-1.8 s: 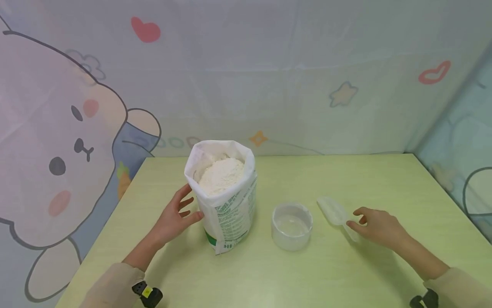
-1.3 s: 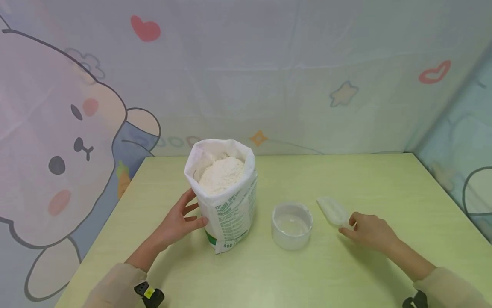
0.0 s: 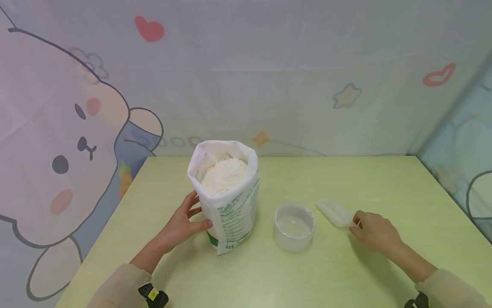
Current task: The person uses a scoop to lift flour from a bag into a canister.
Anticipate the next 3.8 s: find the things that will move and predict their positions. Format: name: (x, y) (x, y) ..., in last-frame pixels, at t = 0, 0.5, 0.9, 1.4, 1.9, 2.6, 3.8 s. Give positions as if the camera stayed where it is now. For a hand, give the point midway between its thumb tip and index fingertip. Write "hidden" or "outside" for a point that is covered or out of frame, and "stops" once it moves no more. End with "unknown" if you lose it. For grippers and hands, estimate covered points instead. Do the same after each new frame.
translucent white plastic scoop: (337, 215) (339, 215) (339, 205) (339, 194) (334, 181) (327, 165) (285, 136)
right hand: (345, 223) (347, 220) (348, 212) (350, 198) (348, 185) (343, 167) (304, 131)

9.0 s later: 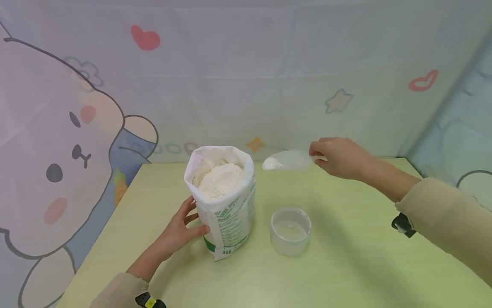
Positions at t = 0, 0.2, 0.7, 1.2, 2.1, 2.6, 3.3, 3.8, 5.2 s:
translucent white plastic scoop: (292, 160) (294, 171) (299, 187) (302, 198) (300, 201) (297, 204) (297, 204) (297, 204) (297, 172)
right hand: (308, 161) (310, 171) (316, 183) (319, 189) (315, 182) (308, 184) (307, 183) (313, 187) (313, 169)

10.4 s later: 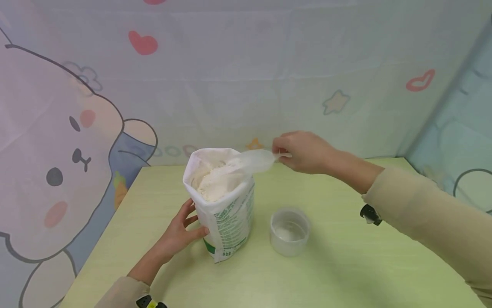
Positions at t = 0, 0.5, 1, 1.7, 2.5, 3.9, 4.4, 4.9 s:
translucent white plastic scoop: (255, 161) (271, 158) (288, 165) (301, 187) (306, 200) (302, 203) stops
right hand: (275, 158) (292, 157) (307, 164) (317, 183) (321, 186) (314, 182) (319, 191) (319, 195)

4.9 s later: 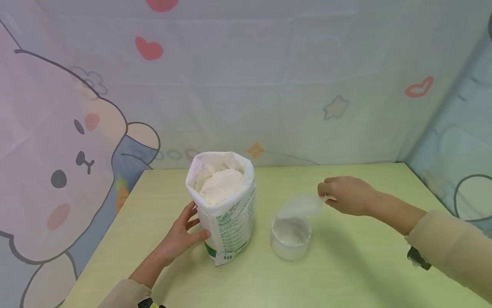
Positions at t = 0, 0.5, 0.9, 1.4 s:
translucent white plastic scoop: (304, 207) (299, 185) (295, 168) (284, 149)
right hand: (320, 199) (316, 181) (313, 164) (303, 144)

